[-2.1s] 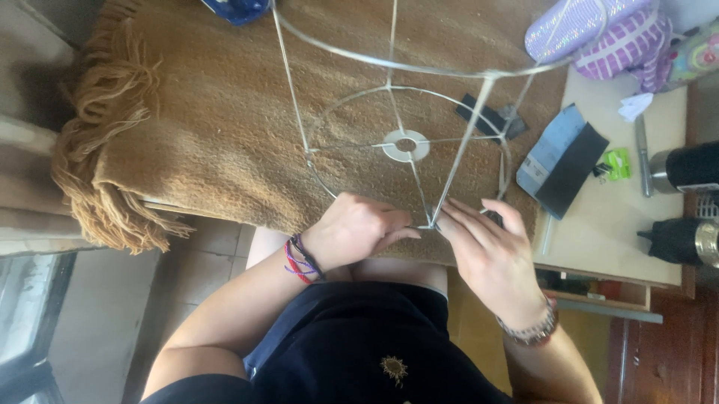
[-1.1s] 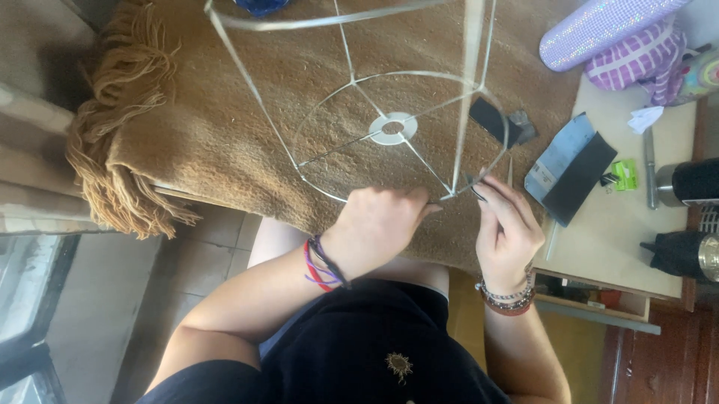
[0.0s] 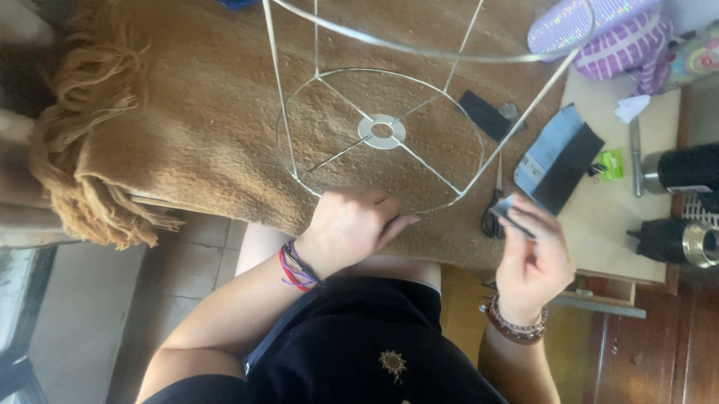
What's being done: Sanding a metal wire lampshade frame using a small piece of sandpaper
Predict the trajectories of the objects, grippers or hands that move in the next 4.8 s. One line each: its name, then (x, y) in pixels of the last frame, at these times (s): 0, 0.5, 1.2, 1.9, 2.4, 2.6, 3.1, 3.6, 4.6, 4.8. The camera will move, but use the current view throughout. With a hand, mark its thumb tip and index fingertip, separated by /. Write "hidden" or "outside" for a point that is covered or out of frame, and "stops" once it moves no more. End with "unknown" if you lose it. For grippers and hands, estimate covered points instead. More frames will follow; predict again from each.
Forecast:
metal wire lampshade frame: (399, 90) (405, 98) (401, 105) (397, 102) (399, 109) (391, 105) (393, 111) (381, 95) (351, 92) (345, 89)
small folded piece of sandpaper: (509, 213) (455, 211) (426, 208) (420, 211) (416, 213) (426, 218) (412, 214) (464, 227) (322, 180) (325, 166)
left hand: (416, 220)/(388, 219) (417, 221)/(392, 221) (402, 226)/(380, 225) (398, 229)/(373, 229) (395, 228)/(372, 230) (390, 228)/(366, 231) (391, 230)/(368, 233) (386, 222)/(361, 222) (299, 226)/(254, 207) (293, 225)/(251, 207)
right hand: (513, 217)/(508, 210) (467, 214)/(454, 207) (446, 215)/(427, 208) (444, 218)/(421, 211) (437, 218)/(417, 212) (447, 225)/(424, 219) (438, 221)/(415, 215) (496, 241)/(473, 229) (342, 195)/(325, 191) (347, 174)/(328, 175)

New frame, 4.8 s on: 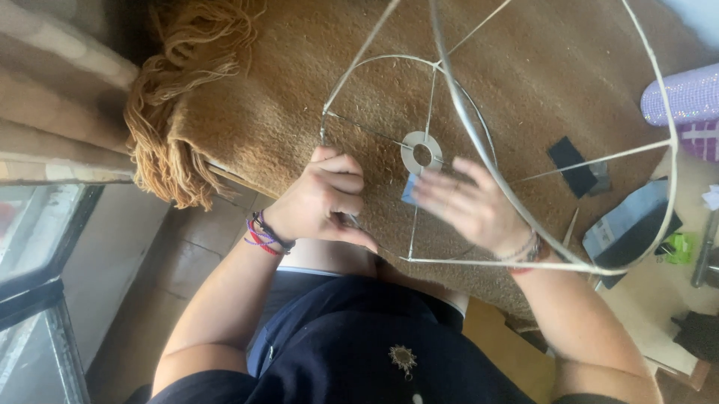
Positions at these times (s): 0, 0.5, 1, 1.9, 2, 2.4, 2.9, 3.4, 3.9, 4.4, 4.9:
metal wire lampshade frame: (477, 129) (447, 127) (426, 134) (522, 176) (529, 178) (556, 216) (605, 241) (578, 222) (576, 225) (580, 232) (569, 219)
small folded piece of sandpaper: (412, 189) (425, 174) (382, 180) (412, 179) (421, 174) (455, 182) (454, 212) (445, 206) (442, 200) (440, 195) (426, 204)
left hand: (383, 253)/(339, 220) (347, 230)/(316, 200) (357, 240)/(369, 225) (396, 239)/(417, 235) (400, 242)/(377, 198) (419, 234)/(409, 195) (427, 254)/(425, 291) (404, 245)/(408, 284) (403, 246)/(402, 284) (407, 243)/(404, 280) (387, 230)/(388, 266)
right hand: (433, 203)/(413, 198) (446, 183)/(422, 177) (389, 188)/(374, 177) (424, 189)/(411, 176) (431, 185)/(417, 174) (468, 188)/(460, 177) (457, 226)/(448, 222) (460, 214)/(445, 210) (458, 214)/(441, 208) (458, 205)/(444, 198) (439, 213)/(426, 206)

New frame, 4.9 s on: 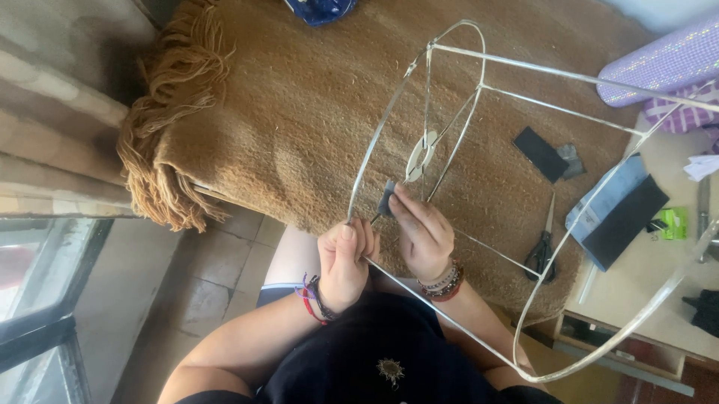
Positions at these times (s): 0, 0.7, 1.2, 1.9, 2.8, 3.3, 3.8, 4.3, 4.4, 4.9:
metal wire lampshade frame: (511, 193) (498, 180) (495, 179) (483, 159) (482, 89) (475, 100) (450, 92) (486, 112) (485, 117) (500, 129)
small folded piece of sandpaper: (386, 200) (377, 197) (373, 216) (420, 188) (432, 225) (456, 221) (420, 200) (501, 225) (507, 229) (543, 239)
left hand: (347, 224)/(354, 260) (341, 218)/(348, 256) (332, 219)/(344, 254) (323, 206)/(336, 242) (347, 192)/(350, 222) (427, 252)/(399, 247) (443, 249)/(415, 249) (478, 262)/(452, 254) (480, 264)/(458, 257) (498, 273)/(468, 268)
right hand: (400, 207)/(387, 201) (395, 212)/(381, 206) (389, 228)/(371, 221) (427, 200)/(418, 189) (447, 235)/(437, 226) (463, 222)/(455, 217) (427, 198)/(423, 195) (514, 229)/(512, 219) (522, 233)/(517, 222) (558, 244)/(556, 230)

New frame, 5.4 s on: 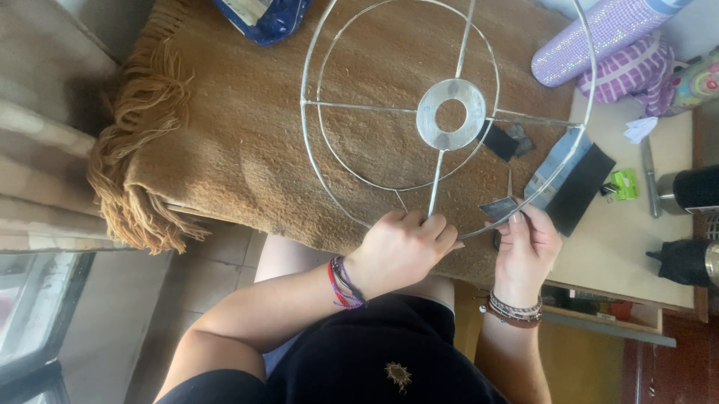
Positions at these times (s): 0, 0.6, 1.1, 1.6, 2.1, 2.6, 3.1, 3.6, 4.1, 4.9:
metal wire lampshade frame: (436, 109) (431, 105) (418, 91) (426, 79) (422, 86) (407, 90) (417, 118) (409, 120) (412, 120) (446, 108)
small folded piece of sandpaper: (500, 210) (495, 210) (497, 213) (491, 211) (497, 218) (519, 203) (540, 230) (483, 229) (484, 231) (433, 191)
left hand: (460, 241)/(436, 238) (460, 238)/(439, 234) (374, 150)/(381, 150) (314, 121)/(356, 117) (427, 190)/(418, 181) (430, 198)/(420, 191) (425, 252)/(435, 245) (416, 254)/(428, 256) (419, 254)/(421, 269) (440, 185)/(416, 197)
right hand: (515, 216)/(515, 202) (510, 218)/(508, 205) (514, 217)/(512, 204) (505, 215)/(506, 202) (514, 223)/(507, 211) (532, 210)/(530, 197) (552, 235)/(547, 226) (494, 236)/(485, 226) (488, 241)/(478, 231) (445, 201)/(436, 186)

